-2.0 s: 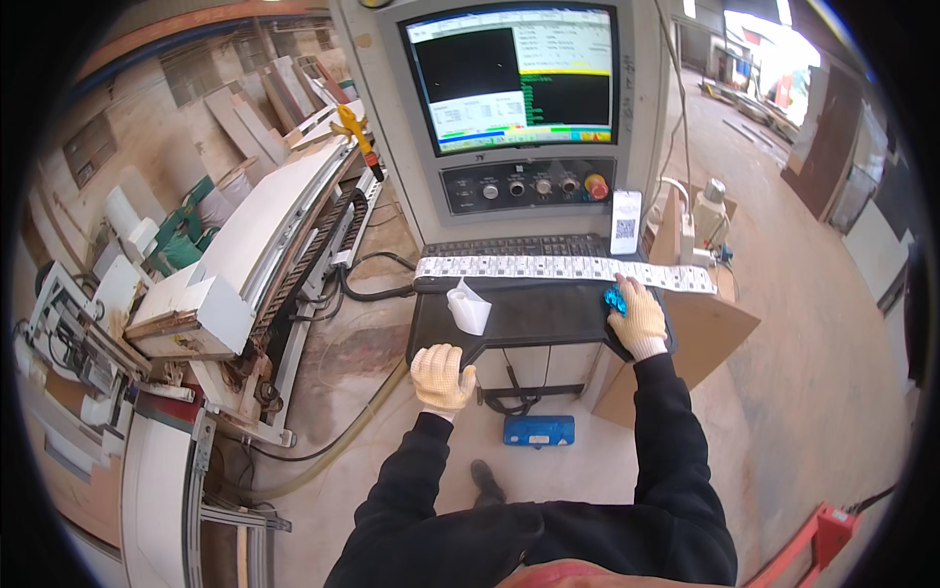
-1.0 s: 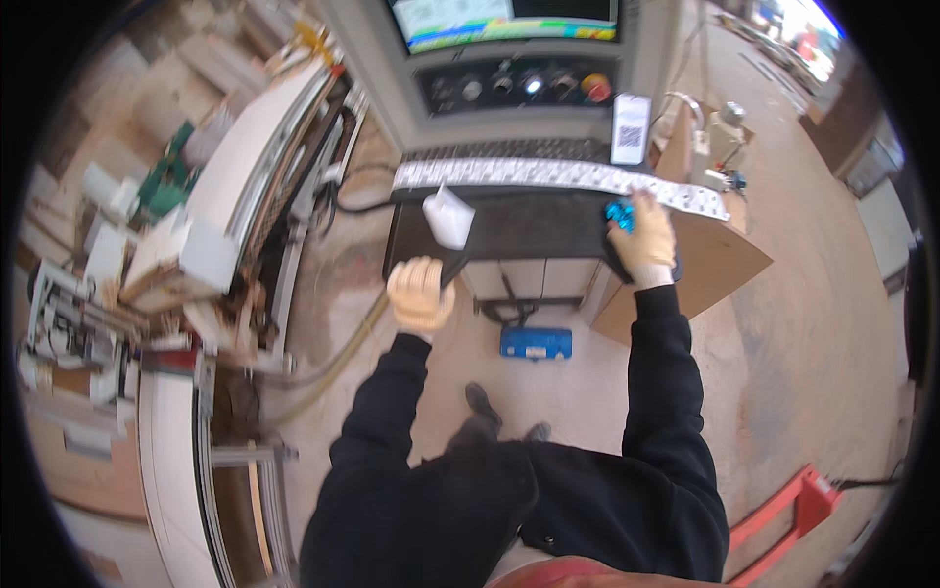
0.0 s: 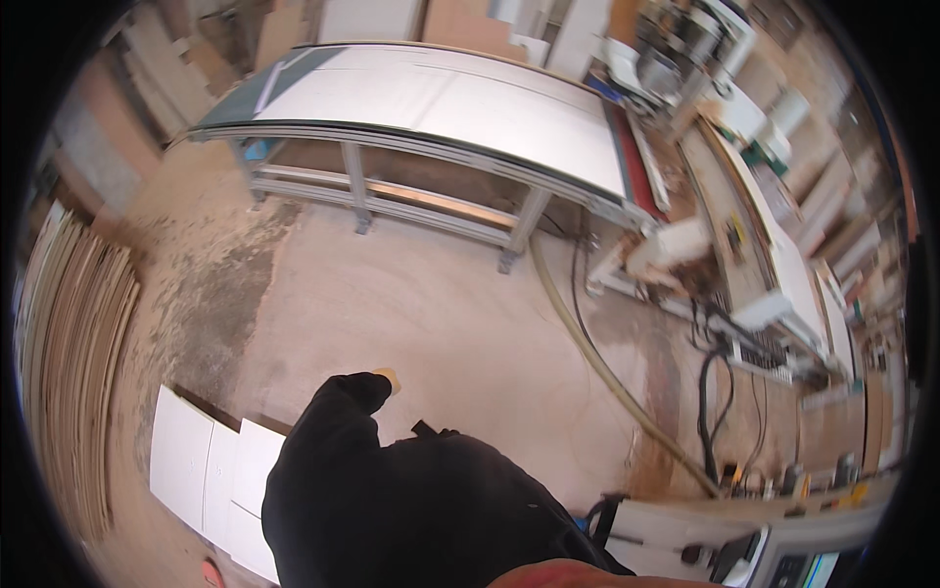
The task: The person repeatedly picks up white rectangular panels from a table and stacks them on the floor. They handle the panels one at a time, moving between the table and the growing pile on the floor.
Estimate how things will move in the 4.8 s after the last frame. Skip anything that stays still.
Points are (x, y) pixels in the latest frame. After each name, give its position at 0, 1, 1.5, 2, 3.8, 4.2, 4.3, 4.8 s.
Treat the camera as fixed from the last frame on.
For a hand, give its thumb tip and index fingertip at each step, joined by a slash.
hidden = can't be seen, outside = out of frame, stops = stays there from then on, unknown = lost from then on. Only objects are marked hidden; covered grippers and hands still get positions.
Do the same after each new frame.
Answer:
yellow air blow gun with hose: hidden hidden hidden hidden (832, 540) (780, 297) (636, 301) (252, 525)
left hand: (397, 384)/(391, 384) (377, 426)/(380, 430) (271, 238)/(274, 243) (299, 265)/(302, 265) (500, 372)/(496, 370) (515, 353)/(506, 356) (532, 336)/(520, 331) (255, 492)/(260, 492)
right hand: (524, 500)/(527, 499) (401, 218)/(398, 220) (412, 159)/(414, 160) (403, 161)/(402, 163) (820, 512)/(817, 516) (786, 353)/(788, 345) (669, 339)/(671, 333) (444, 428)/(431, 419)

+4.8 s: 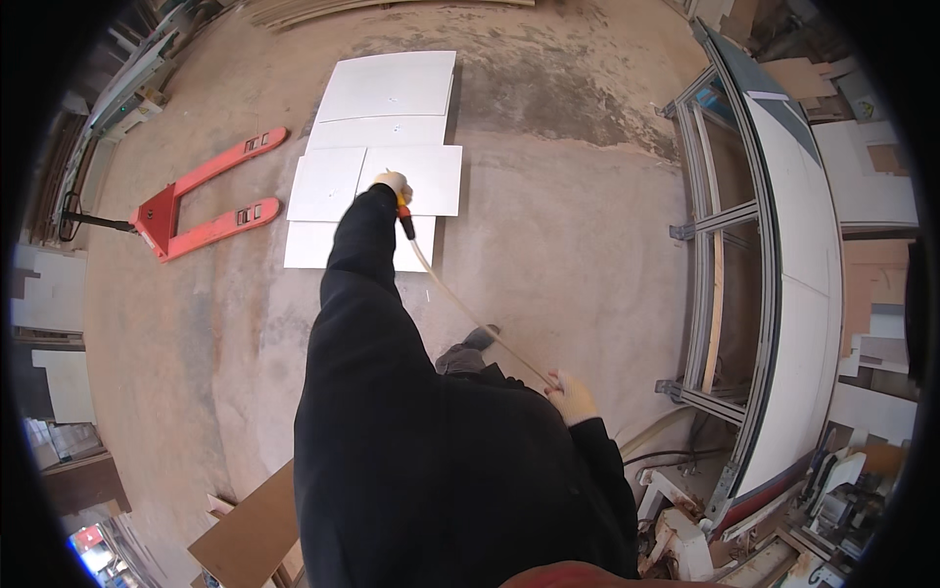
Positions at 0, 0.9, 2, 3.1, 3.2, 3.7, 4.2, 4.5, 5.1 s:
yellow air blow gun with hose: (399, 203) (654, 430) outside hidden hidden hidden hidden hidden hidden
large white rectangular panel: (796, 218) (796, 218) (796, 218) (796, 218) (796, 218) (796, 218) (796, 218) (796, 218) (793, 188)
left hand: (406, 182)/(408, 187) (647, 394)/(657, 384) (591, 398)/(586, 391) (678, 239)/(668, 237) (692, 213)/(682, 209) (730, 104)/(725, 96) (729, 105)/(726, 94) (730, 100)/(719, 94) (750, 117)/(745, 121)
right hand: (547, 390)/(551, 373) (600, 448)/(600, 441) (537, 499)/(534, 497) (768, 296)/(771, 292) (766, 290)/(770, 287) (762, 290)/(769, 303) (765, 294)/(765, 308) (769, 303)/(762, 316) (773, 290)/(760, 296)

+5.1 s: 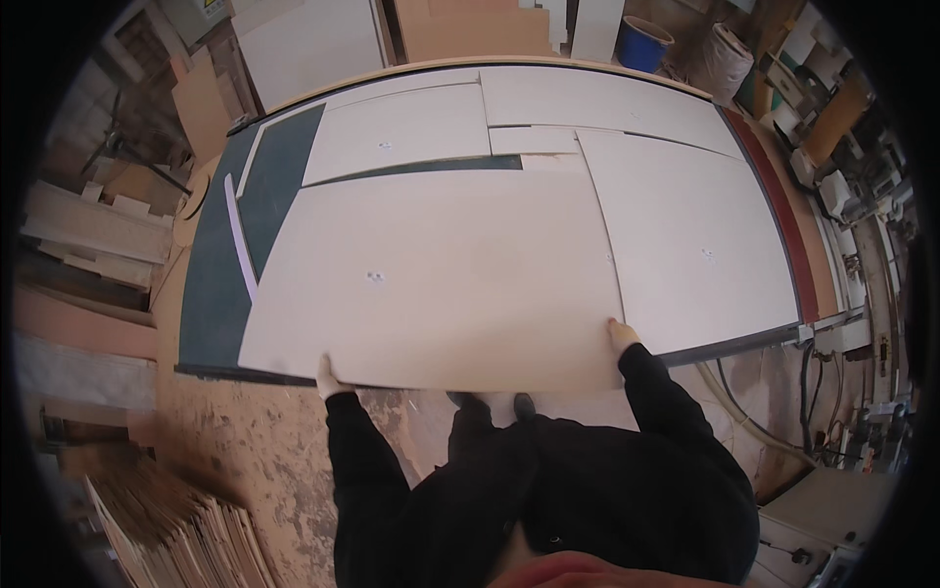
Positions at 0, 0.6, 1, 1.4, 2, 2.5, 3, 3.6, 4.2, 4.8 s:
large white rectangular panel: (429, 273) (336, 333) (312, 512) (360, 583) outside outside outside outside outside outside
left hand: (319, 356)/(324, 348) (304, 496)/(304, 486) outside outside outside outside outside outside outside outside
right hand: (609, 316)/(611, 328) (598, 349)/(600, 345) (489, 402)/(505, 387) (311, 477)/(323, 463) outside outside outside outside outside outside

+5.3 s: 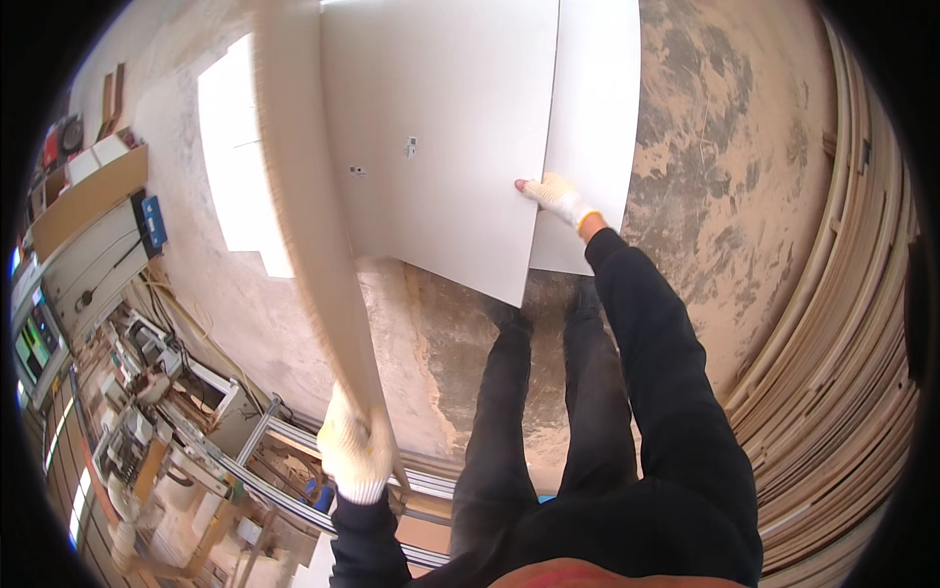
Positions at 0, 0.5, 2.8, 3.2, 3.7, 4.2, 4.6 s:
large white rectangular panel: (316, 206) (416, 153) (332, 239) stops
medium white rectangular panel: (444, 147) (660, 243) (457, 111) stops
left hand: (372, 408)/(351, 376) (497, 291)/(475, 253) (467, 452)/(469, 450) (469, 484)/(472, 481) (431, 508)/(433, 501) (375, 528)/(374, 522) (413, 549)/(414, 546)
right hand: (516, 181)/(531, 194) (696, 338)/(694, 336) (616, 340)/(624, 349) (427, 425)/(428, 418) (479, 460)/(484, 452) (391, 496)/(396, 491) (350, 521)/(351, 514)

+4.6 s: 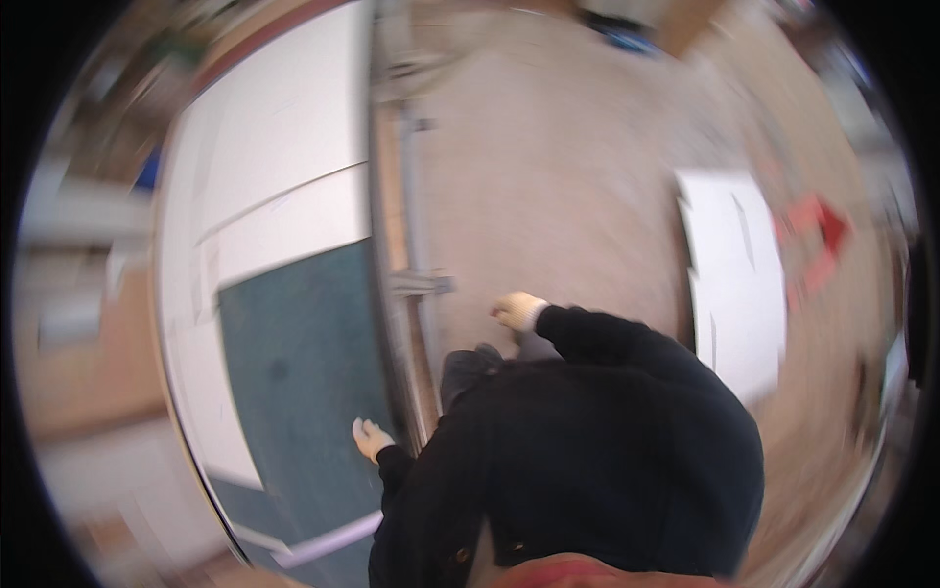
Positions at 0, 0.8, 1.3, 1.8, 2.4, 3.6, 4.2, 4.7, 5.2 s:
smaller white rectangular panel: (209, 397) (216, 407) (218, 396) (255, 449) (289, 462) (722, 258) (716, 248) stops
left hand: (364, 421)/(358, 416) (267, 474)/(267, 489) (253, 453)/(257, 446) (321, 491)/(320, 483) (386, 545)/(354, 534) (620, 213)/(619, 213) (681, 206)/(671, 210) (638, 220)/(633, 223) (555, 243)/(554, 238)
right hand: (500, 318)/(494, 312) (502, 309)/(512, 306) (447, 341)/(457, 335) (365, 373)/(368, 376) (418, 353)/(409, 359) (726, 256)/(723, 256) (672, 237)/(668, 237) (689, 290)/(688, 297) (644, 224)/(645, 225)

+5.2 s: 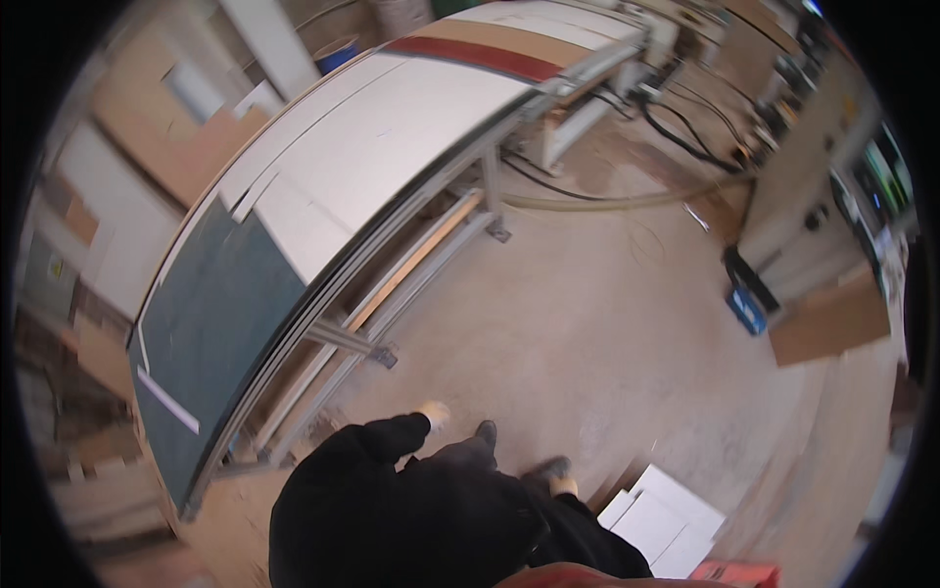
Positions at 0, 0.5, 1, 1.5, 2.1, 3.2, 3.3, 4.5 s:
wide white panel: (397, 132) (397, 132) (393, 154) (392, 141) (422, 164) (587, 360) (591, 377) outside
left hand: (448, 419)/(454, 415) (358, 247)/(340, 249) (354, 221)/(352, 238) (363, 219)/(377, 225) (283, 229)/(294, 225) (473, 230)/(456, 225) (500, 234)/(482, 227) outside
right hand: (551, 477)/(554, 478) (547, 419)/(549, 423) (424, 216)/(423, 218) (405, 198)/(405, 208) (458, 203)/(462, 210) (600, 534)/(594, 528) (596, 553)/(590, 547) (512, 567)/(521, 552)

